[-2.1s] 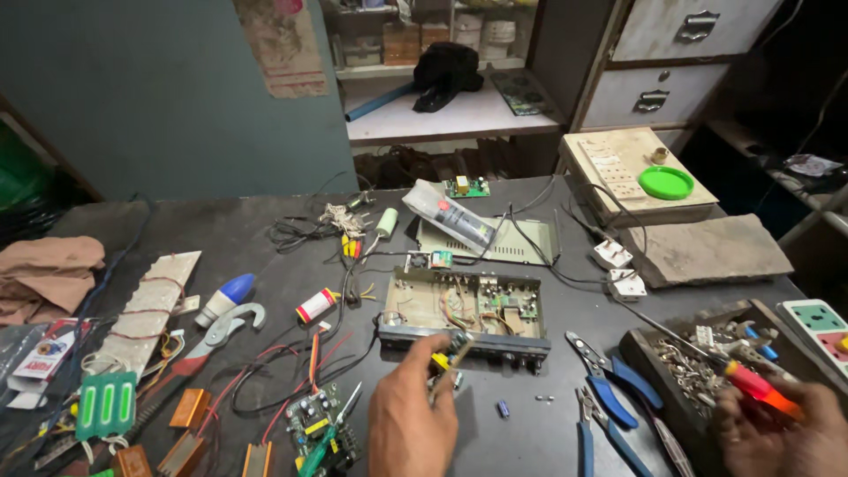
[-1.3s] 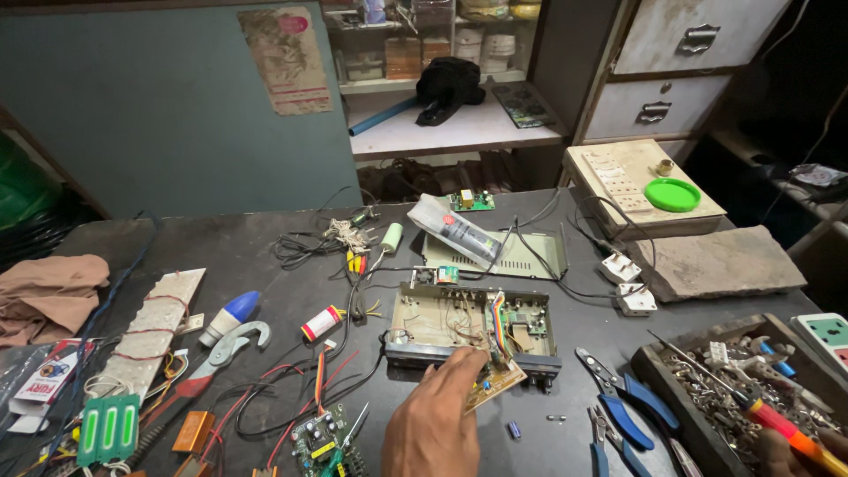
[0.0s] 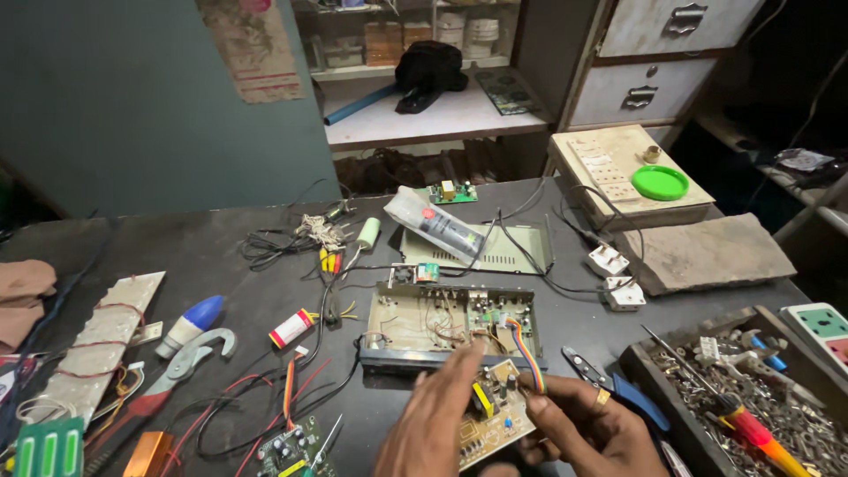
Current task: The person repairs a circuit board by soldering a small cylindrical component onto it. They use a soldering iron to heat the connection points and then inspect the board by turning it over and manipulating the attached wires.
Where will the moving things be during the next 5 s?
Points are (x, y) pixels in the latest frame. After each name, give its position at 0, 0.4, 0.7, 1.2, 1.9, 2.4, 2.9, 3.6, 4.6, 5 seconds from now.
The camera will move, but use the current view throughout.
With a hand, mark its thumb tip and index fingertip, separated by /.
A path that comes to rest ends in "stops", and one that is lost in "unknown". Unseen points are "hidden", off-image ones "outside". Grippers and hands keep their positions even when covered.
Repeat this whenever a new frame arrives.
tan and green circuit board with ribbon cable: (492, 413) (432, 415) (433, 419) (431, 419) (431, 424) (432, 426) (431, 428) (445, 419) (450, 418) (454, 419)
small blue cylindrical capacitor: (498, 440) (498, 440) hidden hidden hidden hidden hidden (512, 431) (467, 447) (468, 449)
left hand: (499, 457)/(477, 349) (439, 465)/(407, 367) (432, 472)/(403, 371) (427, 471)/(407, 366) (423, 476)/(396, 341) (425, 475)/(385, 331) outside/(393, 349) (451, 473)/(426, 362) (457, 474)/(429, 370) (459, 470)/(435, 371)
right hand: (538, 408)/(527, 388) (542, 401)/(530, 385) (496, 459)/(489, 426) (513, 454)/(496, 414) (509, 443)/(486, 382) (526, 450)/(502, 401) (542, 401)/(536, 382) (537, 431)/(519, 417) (484, 459)/(483, 425) (485, 463)/(483, 420)

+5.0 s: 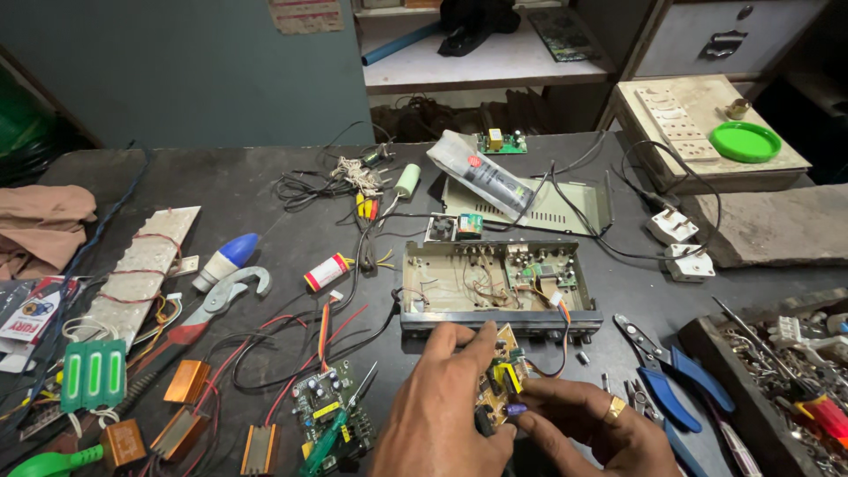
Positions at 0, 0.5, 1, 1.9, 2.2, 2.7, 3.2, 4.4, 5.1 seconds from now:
small blue cylindrical capacitor: (515, 411) (526, 404) (538, 390) (545, 381) stops
left hand: (509, 432)/(485, 327) (512, 431)/(495, 323) (503, 424)/(484, 316) (504, 423)/(492, 316) (513, 425)/(504, 320) (515, 428)/(511, 325) (514, 430)/(509, 328) (511, 428)/(506, 327) (518, 430)/(512, 331)
right hand: (530, 426)/(529, 382) (540, 417)/(543, 368) (553, 411)/(556, 374) (554, 402)/(560, 377) (558, 403)/(566, 372) (559, 398)/(565, 370) (557, 395)/(564, 365) (564, 386)/(554, 386) (564, 386)/(558, 386)

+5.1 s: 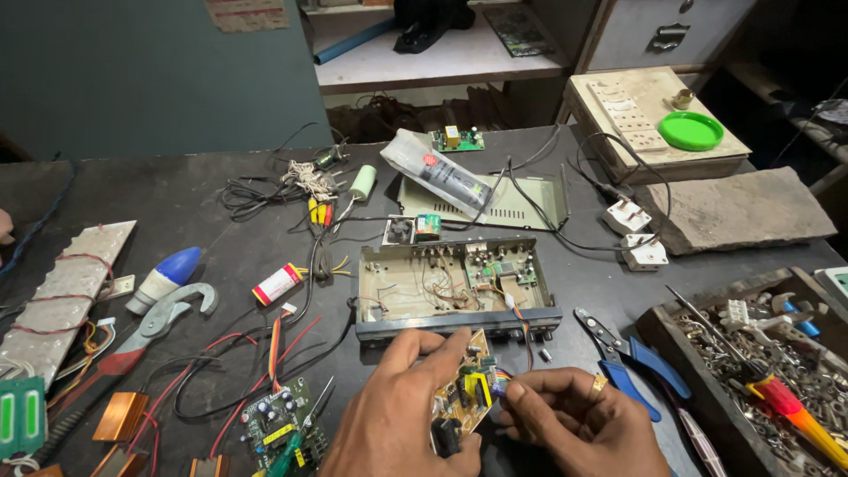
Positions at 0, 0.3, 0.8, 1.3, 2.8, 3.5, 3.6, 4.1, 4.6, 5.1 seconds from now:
tan and green circuit board with ribbon cable: (464, 391) (464, 391) (460, 391) (451, 396) (456, 401) (463, 407) (463, 411) (457, 420) stops
small blue cylindrical capacitor: (502, 386) (502, 386) (501, 395) (495, 394) (495, 395) (494, 403) (495, 406) (487, 418) (480, 430) (478, 428)
left hand: (471, 442)/(464, 338) (470, 442)/(465, 335) (465, 439)/(458, 334) (466, 449)/(449, 339) (473, 456)/(448, 348) (472, 459)/(459, 352) (471, 460)/(460, 352) (466, 455)/(452, 359) (457, 460)/(436, 364) (456, 458)/(424, 352)
right hand: (520, 389)/(516, 388) (522, 388)/(517, 387) (520, 407)/(522, 393) (513, 416)/(518, 386) (509, 414)/(514, 387) (507, 429)/(505, 392) (507, 431)/(507, 388) (502, 438)/(502, 376) (495, 449)/(490, 375) (495, 447)/(489, 372)

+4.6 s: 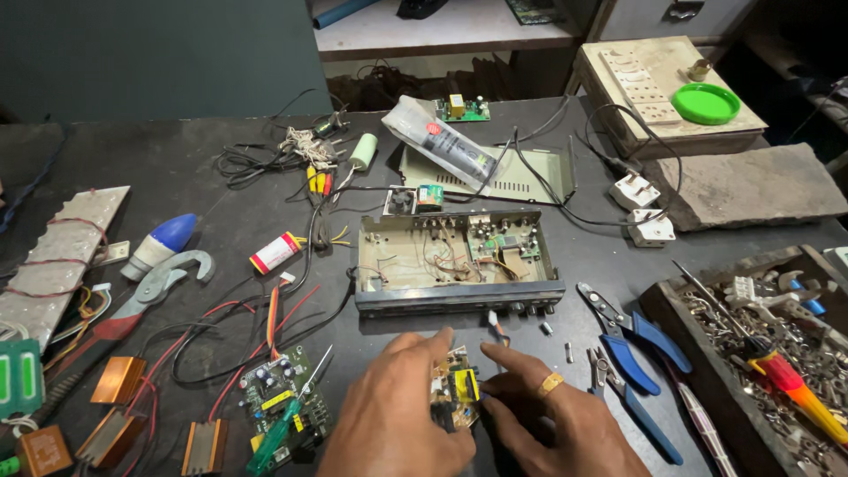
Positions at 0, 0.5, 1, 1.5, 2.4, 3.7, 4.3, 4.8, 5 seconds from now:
tan and green circuit board with ribbon cable: (454, 388) (453, 387) (451, 387) (441, 375) (391, 377) stops
small blue cylindrical capacitor: (481, 396) (479, 395) (480, 395) (484, 376) (524, 340) (541, 355) (528, 355) (533, 365) (533, 366)
left hand: (457, 424)/(438, 331) (456, 423)/(426, 319) (463, 418)/(422, 313) (448, 402)/(410, 319) (523, 351)/(518, 329) (519, 365)/(541, 339) (510, 363)/(525, 331) (518, 375)/(531, 353) (518, 377)/(532, 354)
right hand: (495, 415)/(492, 344) (495, 413)/(491, 340) (494, 409)/(493, 339) (498, 388)/(500, 324) (539, 350)/(524, 325) (557, 353)/(556, 352) (549, 363)/(544, 356) (550, 373)/(549, 369) (549, 377)/(548, 371)

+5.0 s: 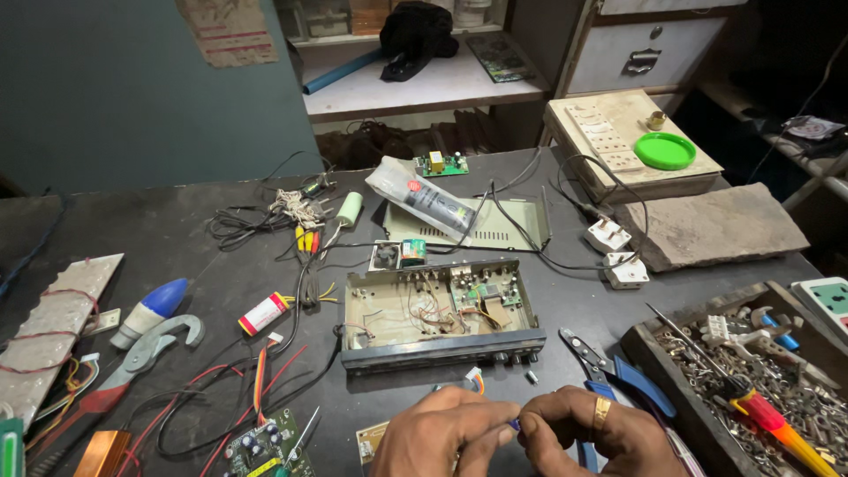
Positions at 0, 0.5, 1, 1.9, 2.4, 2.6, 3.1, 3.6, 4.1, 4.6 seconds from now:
soldering iron with red and yellow handle: (749, 400) (749, 400) (749, 400) (749, 400) (749, 400) (749, 400) (749, 400) (749, 400) (749, 400) (729, 402)
tan and green circuit board with ribbon cable: (375, 444) (375, 444) (375, 444) (375, 444) (432, 457) (447, 423) (499, 392) (497, 393) (476, 403) (434, 412)
small blue cylindrical capacitor: (514, 424) (516, 420) (500, 402) (513, 414) hidden hidden hidden hidden (605, 386) hidden
left hand: (498, 438)/(510, 413) (500, 433)/(510, 408) (495, 406)/(491, 380) (458, 436)/(453, 402) outside/(413, 418) (427, 429)/(431, 375) (470, 389)/(481, 370) (467, 383)/(482, 375) (462, 382)/(466, 373) (420, 406)/(423, 392)
right hand: (531, 434)/(530, 427) (535, 426)/(532, 418) (558, 400)/(546, 397) (518, 442)/(524, 414) outside/(507, 457) (521, 452)/(499, 426) (521, 396)/(525, 361) (523, 400)/(531, 368) (624, 400)/(627, 393) (792, 423)/(770, 429)

